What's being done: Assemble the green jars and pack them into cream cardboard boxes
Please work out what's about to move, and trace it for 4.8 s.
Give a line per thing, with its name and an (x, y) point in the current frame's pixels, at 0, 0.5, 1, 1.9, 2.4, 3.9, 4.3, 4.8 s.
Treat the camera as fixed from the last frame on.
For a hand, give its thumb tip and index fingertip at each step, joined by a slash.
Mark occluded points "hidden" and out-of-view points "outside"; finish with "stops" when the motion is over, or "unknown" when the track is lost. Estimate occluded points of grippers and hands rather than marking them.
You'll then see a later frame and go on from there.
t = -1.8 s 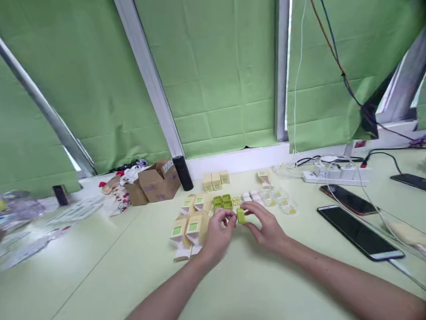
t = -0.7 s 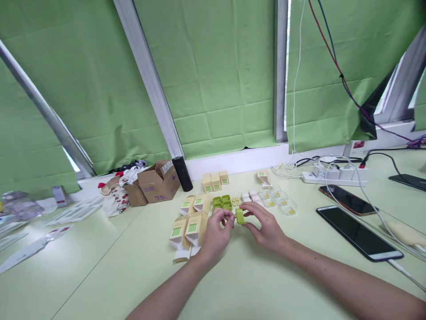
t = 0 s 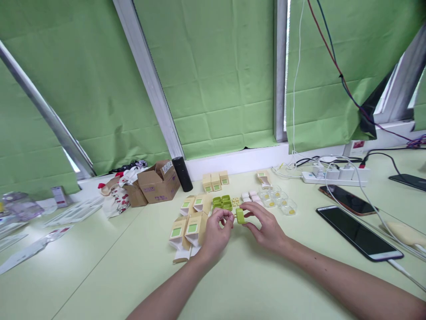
left hand: (233, 215)/(233, 222) (233, 215)/(233, 222) (232, 215)/(232, 223) (232, 217)/(230, 209) (236, 224)/(237, 209) (234, 223)/(237, 209) (236, 223)/(236, 207) (233, 214)/(232, 211)
right hand: (247, 221)/(239, 208) (247, 221)/(239, 208) (247, 220)/(239, 208) (249, 219)/(240, 203) (247, 222)/(239, 218) (248, 221)/(236, 216) (247, 221)/(236, 215) (249, 222)/(240, 207)

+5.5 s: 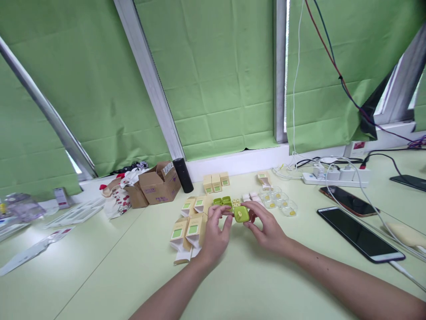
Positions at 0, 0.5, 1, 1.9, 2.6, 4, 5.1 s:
green jar lid: (242, 214) (240, 217) (232, 210) (229, 210) (230, 210) (234, 213) (238, 217)
small yellow loop piece: (241, 214) (235, 218) hidden hidden hidden hidden (232, 220)
white jar insert: (260, 204) (260, 204) (258, 203) (253, 204) (249, 206) (244, 211) (244, 215)
left hand: (231, 215)/(232, 210) (244, 225)/(240, 210) (234, 217)/(230, 203) (233, 218)/(226, 204) (233, 218)/(227, 204) (236, 221)/(232, 206) (239, 227)/(238, 210)
right hand: (247, 221)/(241, 206) (247, 223)/(242, 209) (262, 206)/(255, 201) (253, 205)/(253, 202) (251, 206)/(249, 206) (245, 214)/(243, 208) (244, 215)/(242, 215)

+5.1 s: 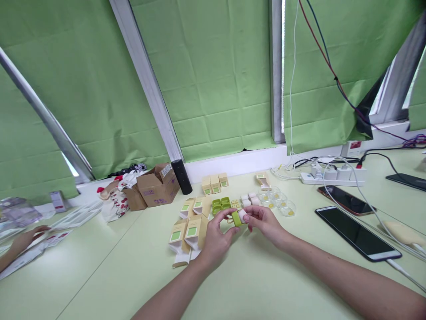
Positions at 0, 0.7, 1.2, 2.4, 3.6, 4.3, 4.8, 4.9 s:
left hand: (237, 228)/(236, 211) (237, 228)/(236, 212) (238, 226)/(238, 208) (242, 224)/(241, 207) (239, 218)/(234, 205) (243, 221)/(239, 207) stops
right hand: (242, 217)/(240, 216) (242, 216)/(239, 215) (243, 218)/(240, 212) (244, 224)/(233, 213) stops

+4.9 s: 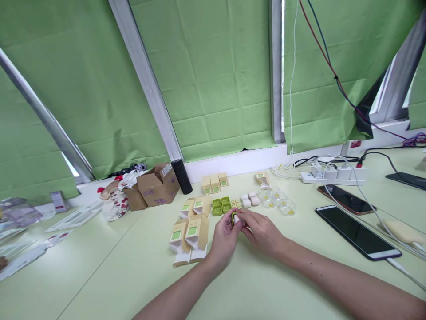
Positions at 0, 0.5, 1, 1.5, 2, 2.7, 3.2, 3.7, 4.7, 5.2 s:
green jar lid: (234, 216) (237, 214) (237, 216) (240, 213) (240, 216) (236, 212) (231, 209) (229, 207) (223, 205) (223, 205)
small yellow loop piece: hidden hidden hidden (238, 220) (239, 219) (231, 208) (226, 206) (224, 204) (218, 203) (219, 202)
white jar insert: (236, 219) (238, 217) (239, 215) (242, 207) (242, 210) (238, 212) (235, 213) (233, 212) (227, 209) (227, 209)
clear jar base with yellow dot: (288, 209) (288, 209) (288, 209) (288, 209) (288, 209) (288, 209) (275, 212) (264, 215) (249, 204) (248, 204)
left hand: (243, 220)/(240, 208) (242, 221)/(237, 206) (243, 223)/(235, 204) (230, 221)/(232, 207) (234, 225)/(240, 208) (238, 217)/(237, 209) (232, 209)/(233, 211) (231, 209)/(229, 207) (223, 206)/(225, 206) (223, 206)/(225, 206)
right hand: (244, 222)/(234, 215) (245, 224)/(236, 209) (245, 222)/(239, 211) (243, 211)/(243, 206) (244, 208)/(243, 213) (248, 210)/(244, 221) (273, 207)/(275, 208) (273, 219)/(271, 219) (254, 202)/(249, 205) (254, 204)/(247, 196)

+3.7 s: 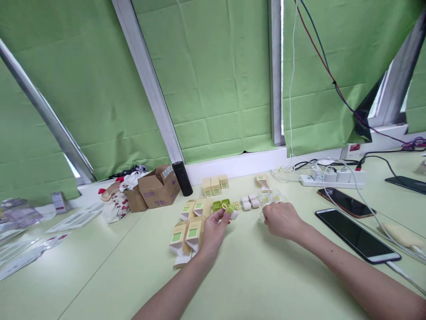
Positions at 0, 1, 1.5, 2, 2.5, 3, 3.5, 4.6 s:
clear jar base with yellow dot: (264, 217) (249, 206) (248, 206) (243, 220) (241, 221) (239, 222) stops
left hand: (231, 211)/(230, 209) (223, 208)/(225, 208) (223, 208)/(226, 208) (225, 209)/(226, 207) (229, 211)/(228, 209) (233, 213)/(229, 208) (234, 216)/(231, 210) (237, 217)/(233, 210)
right hand: (273, 221)/(271, 222) (254, 204)/(249, 207) (254, 206)/(247, 198) (242, 224)/(240, 211) (243, 223)/(240, 217) (244, 224)/(240, 216) (245, 226)/(240, 215) (244, 228)/(241, 215)

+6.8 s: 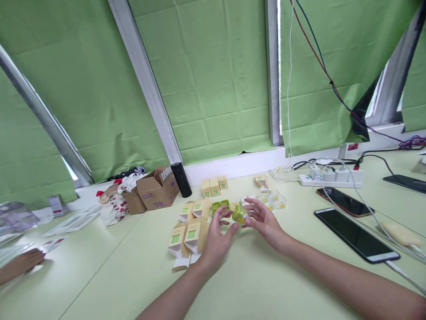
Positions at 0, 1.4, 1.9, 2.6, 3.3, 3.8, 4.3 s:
green jar lid: (238, 214) (239, 229) (239, 230) (239, 230) (239, 230) hidden hidden
small yellow loop piece: (237, 209) (237, 225) (239, 226) (239, 226) (239, 226) hidden hidden
clear jar base with yellow dot: (240, 221) (240, 238) stops
cream cardboard box: (261, 182) (261, 182) (258, 180) (235, 179) (222, 197) (237, 218) (234, 215)
left hand: (238, 221)/(228, 207) (241, 240)/(242, 226) (238, 232)/(237, 217) (228, 202)/(224, 195) (232, 208)/(219, 199) (228, 218)/(233, 212) (237, 220)/(222, 205)
right hand: (245, 220)/(245, 202) (262, 188)/(260, 184) (259, 184)/(260, 185) (245, 200)/(239, 184) (255, 212)/(246, 202) (256, 216)/(247, 202) (256, 216)/(249, 201)

